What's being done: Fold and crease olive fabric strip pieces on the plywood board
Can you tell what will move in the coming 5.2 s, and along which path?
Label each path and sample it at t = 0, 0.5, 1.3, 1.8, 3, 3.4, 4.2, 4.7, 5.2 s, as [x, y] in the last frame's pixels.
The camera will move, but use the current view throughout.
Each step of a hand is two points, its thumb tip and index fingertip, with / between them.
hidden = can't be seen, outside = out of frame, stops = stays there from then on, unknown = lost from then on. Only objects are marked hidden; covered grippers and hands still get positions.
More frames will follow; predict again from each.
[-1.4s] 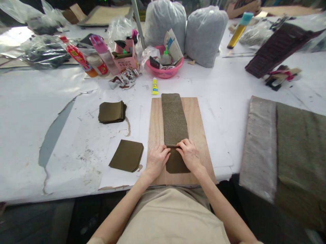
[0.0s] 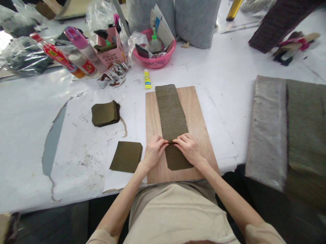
olive fabric pocket piece: [177, 155] [177, 155] [178, 156] [178, 156] [181, 156] [182, 156] [183, 156] stops
left hand: [167, 144]/[168, 144] [166, 144]/[168, 145] [165, 146]/[168, 144] [164, 147]/[168, 143] [167, 149]/[173, 142] [169, 150]/[175, 141] [173, 150]/[181, 141] [174, 148]/[184, 141] [175, 148]/[185, 140]
right hand: [175, 144]/[173, 142] [178, 142]/[172, 141] [177, 143]/[171, 142] [177, 143]/[171, 143] [183, 141]/[179, 141] [185, 141]/[181, 140] [189, 141]/[184, 140] [191, 140]/[187, 141] [192, 140]/[189, 142]

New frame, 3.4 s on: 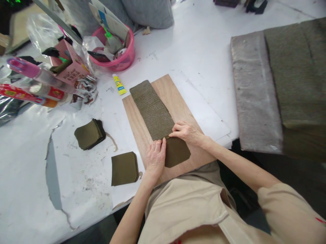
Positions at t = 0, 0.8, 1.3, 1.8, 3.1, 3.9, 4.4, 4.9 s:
olive fabric pocket piece: [175, 151] [175, 151] [176, 150] [176, 150] [172, 150] [174, 153] [174, 155] [129, 165]
left hand: [162, 149]/[165, 139] [165, 148]/[170, 137] [165, 146]/[173, 136] [166, 146]/[174, 135] [152, 153]/[155, 149] [168, 145]/[168, 139] [162, 153]/[166, 152] [111, 169]/[115, 168]
right hand: [173, 135]/[170, 136] [177, 134]/[173, 135] [179, 133]/[175, 134] [179, 132]/[178, 134] [185, 133]/[179, 131] [177, 142]/[177, 144] [173, 139]/[176, 139] [170, 142]/[174, 141]

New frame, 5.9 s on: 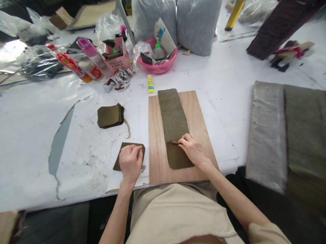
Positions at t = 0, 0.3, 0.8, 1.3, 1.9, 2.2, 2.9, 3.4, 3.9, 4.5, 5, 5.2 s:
left hand: [140, 150]/[141, 148] [174, 146]/[176, 141] [174, 143]/[173, 143] [170, 143]/[171, 143] [169, 145]/[172, 142] [168, 144]/[172, 142] [167, 145]/[172, 143] [163, 146]/[167, 144] [169, 148]/[174, 142] [172, 148]/[180, 142] [173, 148]/[182, 141] [173, 148]/[184, 141]
right hand: [180, 144]/[179, 145] [179, 145]/[178, 146] [184, 143]/[183, 138] [181, 142]/[177, 142] [180, 143]/[176, 141] [180, 143]/[175, 142] [180, 143]/[174, 142] [179, 143]/[174, 142] [182, 141]/[178, 141] [185, 141]/[181, 141] [189, 141]/[185, 140] [190, 141]/[185, 140]

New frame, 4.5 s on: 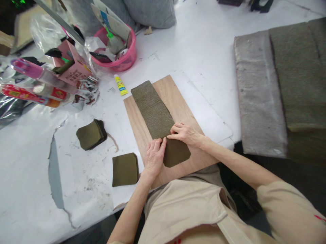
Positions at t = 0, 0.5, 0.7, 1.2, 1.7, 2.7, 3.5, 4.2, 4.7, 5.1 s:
olive fabric pocket piece: [175, 151] [176, 151] [176, 150] [176, 150] [176, 150] [173, 149] [174, 152] [126, 171] stops
left hand: [162, 148]/[168, 138] [162, 147]/[170, 137] [163, 146]/[172, 136] [165, 145]/[174, 135] [167, 144]/[176, 134] [153, 153]/[155, 147] [165, 145]/[165, 138] [111, 170]/[115, 170] [111, 171]/[114, 169] [115, 169]/[110, 167]
right hand: [172, 136]/[168, 137] [177, 134]/[173, 135] [177, 134]/[173, 135] [180, 133]/[177, 134] [183, 132]/[179, 134] [186, 132]/[180, 133] [175, 138]/[175, 141] [175, 141]/[175, 138] [175, 139]/[175, 139] [173, 140]/[171, 139]

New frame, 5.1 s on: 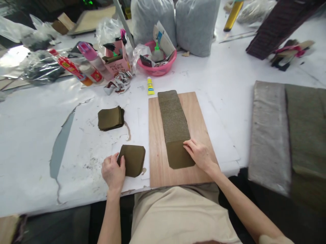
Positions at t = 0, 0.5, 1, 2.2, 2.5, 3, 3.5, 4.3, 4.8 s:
left hand: [122, 156]/[117, 153] [164, 148]/[166, 144] [173, 145]/[171, 146] [167, 144]/[171, 143] [166, 144]/[171, 142] [166, 144]/[171, 143] [165, 144]/[171, 143] [167, 146]/[172, 141] [169, 147]/[173, 141]
right hand: [185, 146]/[183, 145] [180, 144]/[181, 145] [188, 143]/[188, 140] [180, 142]/[175, 141] [180, 141]/[173, 141] [180, 142]/[174, 141] [179, 142]/[173, 141] [178, 142]/[174, 142] [182, 141]/[178, 141]

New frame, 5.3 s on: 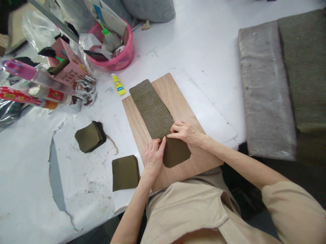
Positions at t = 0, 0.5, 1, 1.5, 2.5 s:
left hand: [160, 147]/[165, 138] [162, 147]/[168, 137] [163, 146]/[172, 135] [164, 145]/[174, 134] [156, 151]/[156, 144]
right hand: [172, 136]/[168, 136] [177, 133]/[172, 134] [179, 132]/[175, 133] [180, 132]/[177, 133] [184, 133]/[178, 132]

